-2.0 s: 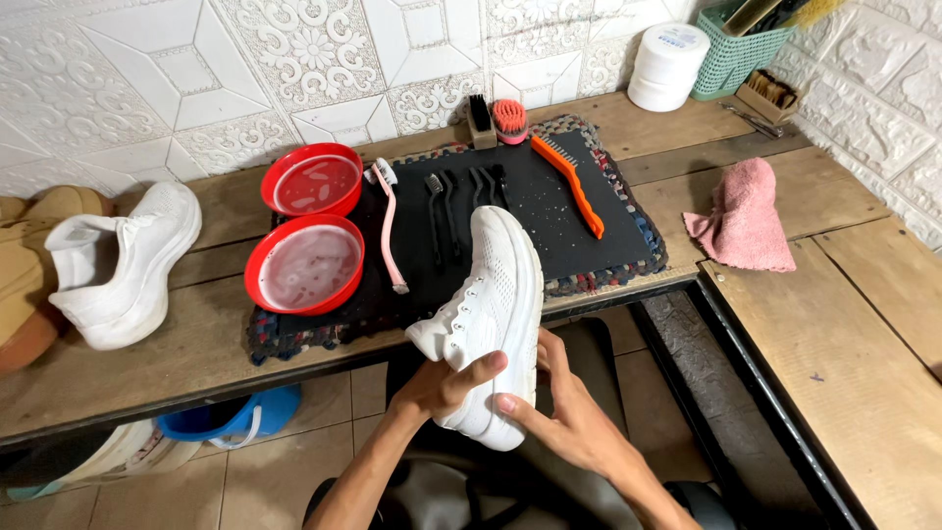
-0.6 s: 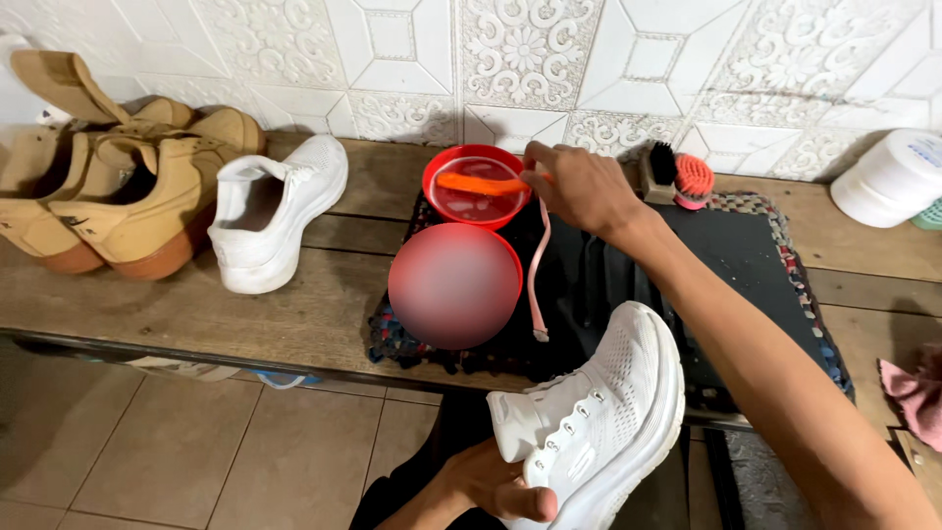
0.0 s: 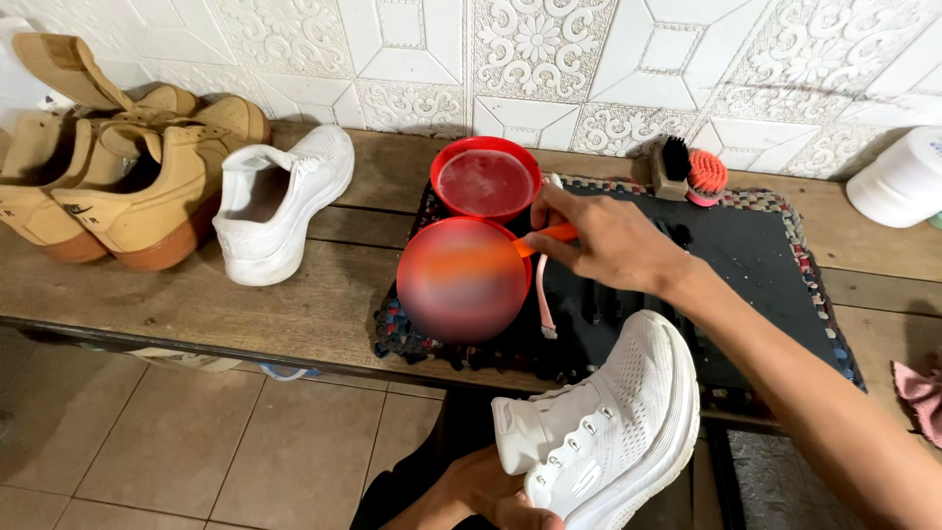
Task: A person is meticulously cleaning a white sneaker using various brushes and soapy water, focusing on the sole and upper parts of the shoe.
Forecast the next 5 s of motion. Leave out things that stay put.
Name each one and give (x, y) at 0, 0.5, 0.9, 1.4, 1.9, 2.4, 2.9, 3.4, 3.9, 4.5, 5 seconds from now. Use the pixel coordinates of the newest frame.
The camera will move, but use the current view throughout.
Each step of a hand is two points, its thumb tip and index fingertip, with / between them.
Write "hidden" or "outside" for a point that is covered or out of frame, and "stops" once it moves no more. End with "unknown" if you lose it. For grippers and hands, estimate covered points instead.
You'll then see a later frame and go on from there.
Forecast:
white knit sneaker: (611, 427) (604, 440) (594, 445) (583, 472) (638, 489) (641, 503) outside (662, 524) (670, 528) (663, 529) (659, 518)
orange long-handled brush: (508, 252) (533, 235) (624, 209) (796, 517) outside outside (851, 446) (849, 420) (824, 475) (858, 423) (839, 433)
left hand: (552, 520)/(580, 421) outside/(558, 487) outside/(587, 418) outside/(574, 431) (596, 489)/(626, 467) (715, 511)/(700, 446) (779, 523)/(717, 485) (726, 520)/(718, 472) (732, 528)/(726, 466) outside/(716, 479) (725, 517)/(710, 464)
right hand: (534, 244)/(540, 229) (573, 241)/(565, 232) (669, 228)/(659, 217) (753, 401)/(803, 444) outside/(698, 411) outside/(699, 408) (893, 345)/(911, 403) (873, 339)/(915, 361) (829, 379)/(856, 418) (866, 354)/(909, 405) (857, 356)/(867, 391)

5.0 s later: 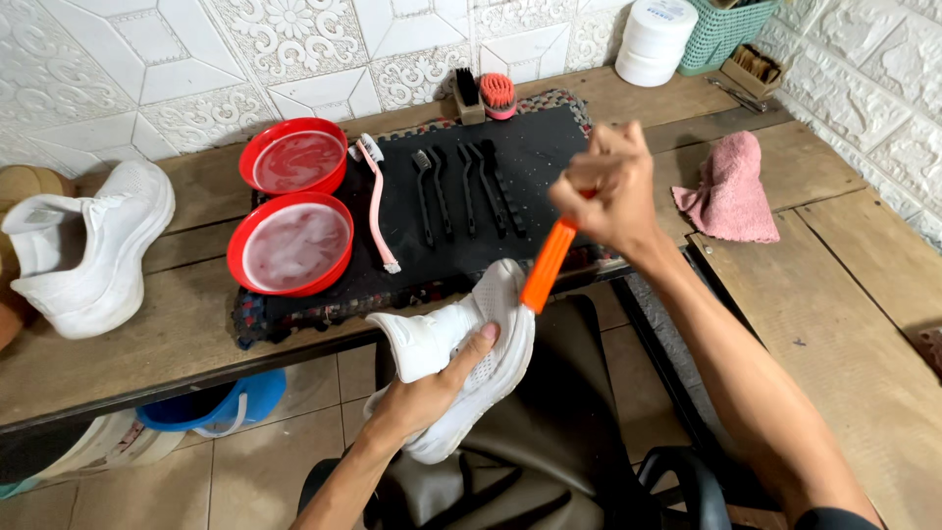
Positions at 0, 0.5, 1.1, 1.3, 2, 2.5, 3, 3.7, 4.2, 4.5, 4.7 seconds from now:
white knit sneaker: (462, 359) (464, 351) (466, 346) (464, 348) (470, 340) (466, 335) (474, 332) (465, 334) (468, 336) (469, 341) (473, 352)
orange long-handled brush: (561, 238) (554, 261) (557, 237) (541, 293) (558, 257) (582, 211) (575, 228) (537, 293) (544, 297) (545, 301) (580, 186)
left hand: (494, 333)/(500, 307) (493, 328)/(491, 301) (491, 313)/(497, 285) (497, 301)/(488, 318) (499, 286)/(498, 303) (482, 283)/(486, 293) (526, 296)/(517, 279) (516, 281)/(505, 271) (496, 290)/(503, 261) (495, 299)/(507, 276) (493, 315)/(502, 289)
right hand: (570, 181)/(587, 204) (560, 196)/(585, 219) (570, 170)/(585, 197) (549, 225)/(575, 251) (584, 186)/(602, 218) (606, 152)/(620, 192) (590, 150)/(623, 193) (536, 238)/(558, 269) (557, 230)/(579, 258) (554, 228)/(588, 270) (589, 128)/(594, 183)

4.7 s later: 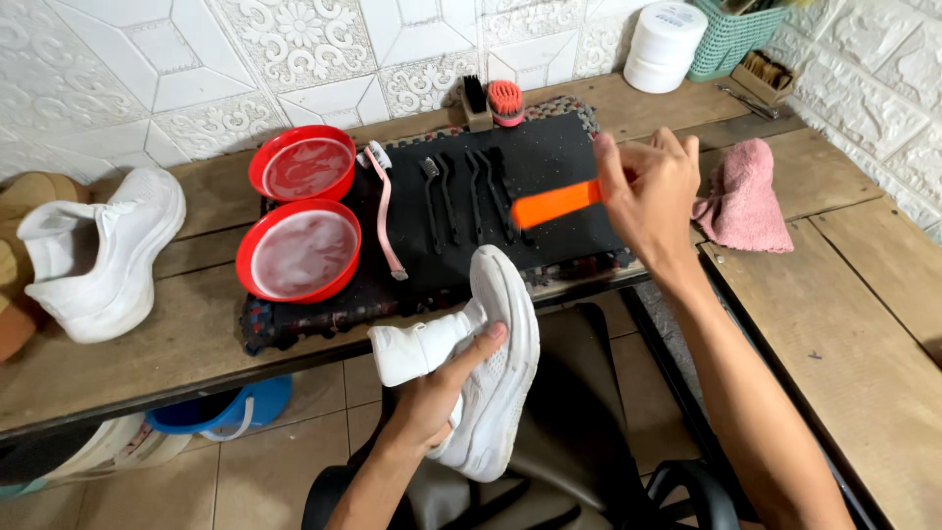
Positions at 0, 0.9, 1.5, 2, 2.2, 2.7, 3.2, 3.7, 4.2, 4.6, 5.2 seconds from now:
white knit sneaker: (480, 362) (431, 365) (415, 345) (406, 343) (416, 349) (422, 346) (444, 340) (472, 344) (477, 357) (468, 349) (476, 341)
orange long-handled brush: (589, 193) (408, 200) stops
thin black brush with grey bristles: (430, 205) (386, 184) (307, 120) (275, 197) (286, 190) (336, 154) (527, 243) (576, 260) (579, 243) (572, 268) (570, 232)
left hand: (501, 326)/(510, 299) (441, 334)/(471, 323) (423, 323)/(457, 313) (409, 316)/(445, 296) (419, 316)/(455, 299) (435, 310)/(454, 287) (475, 307)/(487, 267) (526, 317)/(530, 305) (527, 328)/(535, 313) (516, 315)/(523, 304) (519, 298)/(518, 281)
right hand: (599, 135)/(604, 191) (377, 201)/(406, 216) (364, 112)/(370, 120) (324, 202)/(331, 195) (346, 198)/(346, 187) (398, 161)/(382, 154) (539, 285)/(535, 245) (557, 279)/(577, 262) (564, 262)/(591, 250) (552, 289)/(572, 275) (548, 256)/(574, 243)

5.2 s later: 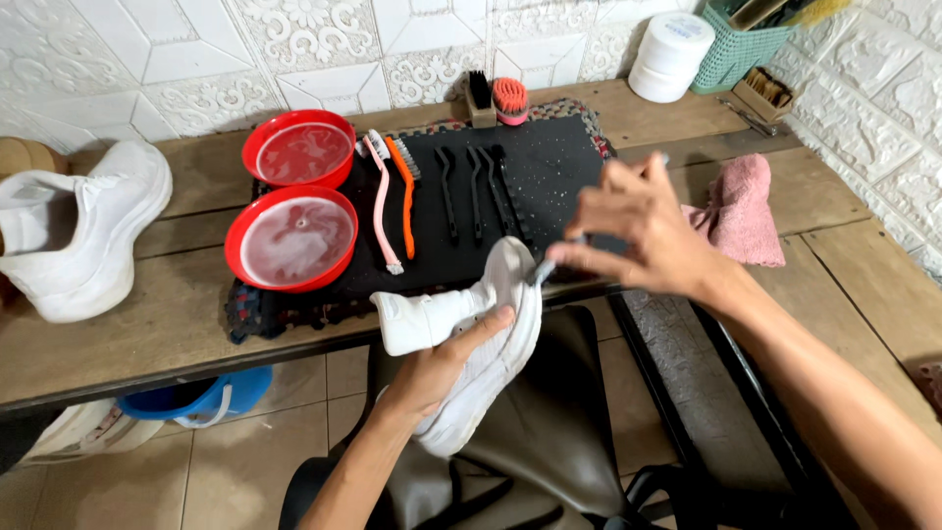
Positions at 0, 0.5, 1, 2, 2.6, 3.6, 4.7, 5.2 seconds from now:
white knit sneaker: (474, 342) (468, 331) (475, 327) (496, 326) (501, 325) (495, 319) (499, 313) (481, 312)
thin black brush with grey bristles: (581, 236) (580, 269) (586, 282) (602, 295) (620, 264) (604, 274) (608, 266) (599, 258)
left hand: (522, 299)/(519, 282) (517, 275)/(515, 269) (529, 276)/(524, 271) (549, 289)/(548, 277) (561, 287)/(559, 275) (534, 253)/(519, 253) (530, 247)/(521, 247) (510, 250)/(503, 250)
right hand: (551, 258)/(577, 246) (535, 296)/(564, 283) (541, 302)/(571, 289) (556, 315)/(589, 308) (581, 281)/(611, 270) (565, 289)/(603, 284) (565, 271)/(603, 269) (552, 264)/(586, 256)

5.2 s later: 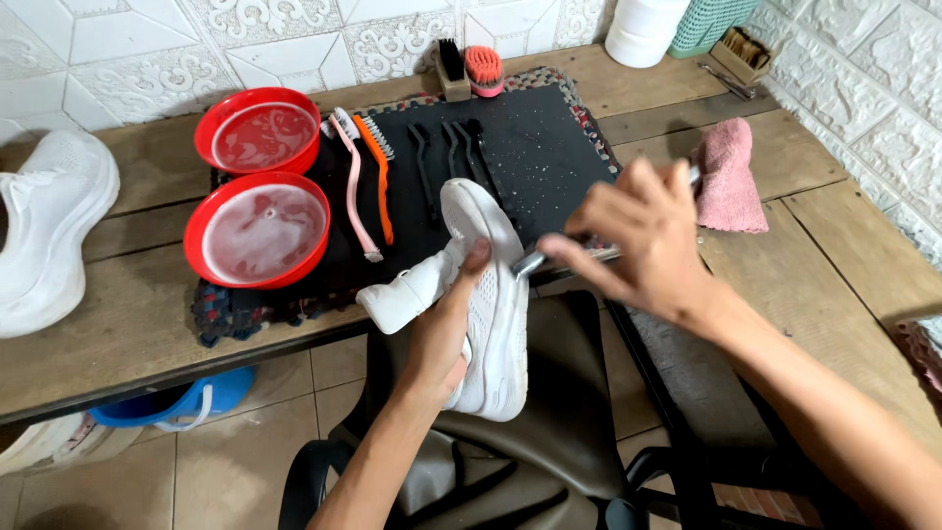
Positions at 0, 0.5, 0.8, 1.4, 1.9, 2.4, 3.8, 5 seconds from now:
white knit sneaker: (471, 297) (460, 308) (441, 311) (453, 317) (463, 320) (437, 298) (491, 266) (480, 278)
thin black brush with grey bristles: (592, 236) (375, 103) (302, 107) (301, 169) (315, 187) (336, 118) (580, 268) (589, 246)
left hand: (500, 230)/(490, 231) (479, 289)/(480, 278) (452, 301)/(456, 301) (468, 308)/(442, 329) (479, 307)/(483, 315) (453, 287)/(469, 263) (511, 211)/(509, 194) (504, 227)/(508, 212)
right hand: (544, 243)/(578, 234) (394, 104)/(379, 98) (296, 100)/(282, 102) (310, 168)/(300, 159) (337, 184)/(314, 186) (377, 118)/(342, 112) (547, 303)/(583, 264) (558, 271)/(590, 230)

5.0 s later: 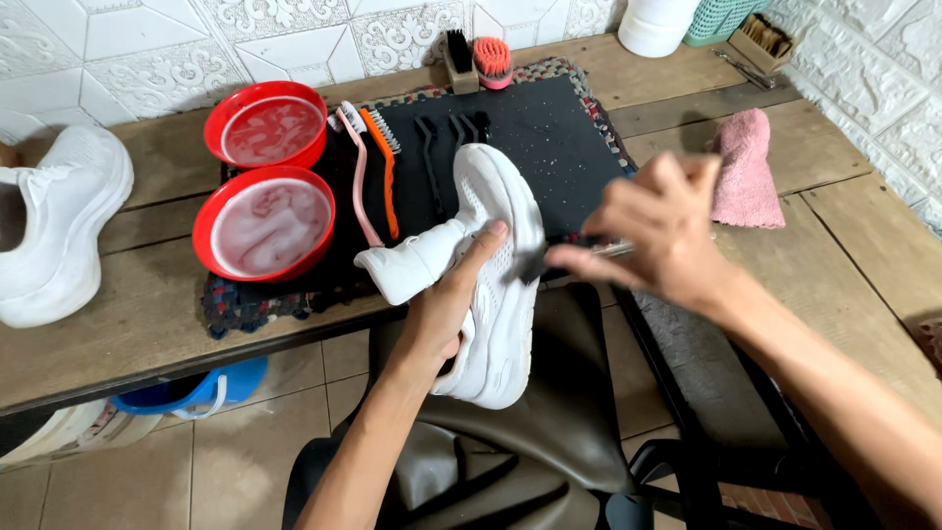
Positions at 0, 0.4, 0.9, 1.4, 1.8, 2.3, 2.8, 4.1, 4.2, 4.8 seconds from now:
white knit sneaker: (477, 274) (476, 288) (475, 289) (473, 287) (481, 299) (481, 297) (480, 301) (491, 305) (492, 308) (490, 329)
thin black brush with grey bristles: (589, 241) (566, 285) (565, 286) (581, 251) (586, 268) (565, 298) (588, 277) (597, 158) stops
pink cloth: (745, 172) (745, 172) (745, 172) (745, 172) (745, 172) (745, 172) (745, 172) (745, 192) (705, 238) (509, 234)
left hand: (500, 222)/(507, 207) (503, 240)/(518, 219) (503, 243)/(515, 220) (506, 247)/(510, 233) (515, 261)/(516, 239) (538, 253)/(525, 250) (520, 275)/(531, 264) (520, 258)/(518, 245) (525, 250)/(513, 249) (533, 265)/(522, 259)
right hand: (556, 267)/(590, 225) (523, 310)/(578, 281) (525, 314)/(572, 278) (535, 262)/(591, 237) (543, 291)/(595, 258) (535, 315)/(580, 296) (538, 296)/(591, 264) (814, 159)/(801, 171) (766, 176)/(751, 186) (554, 273)/(520, 245)

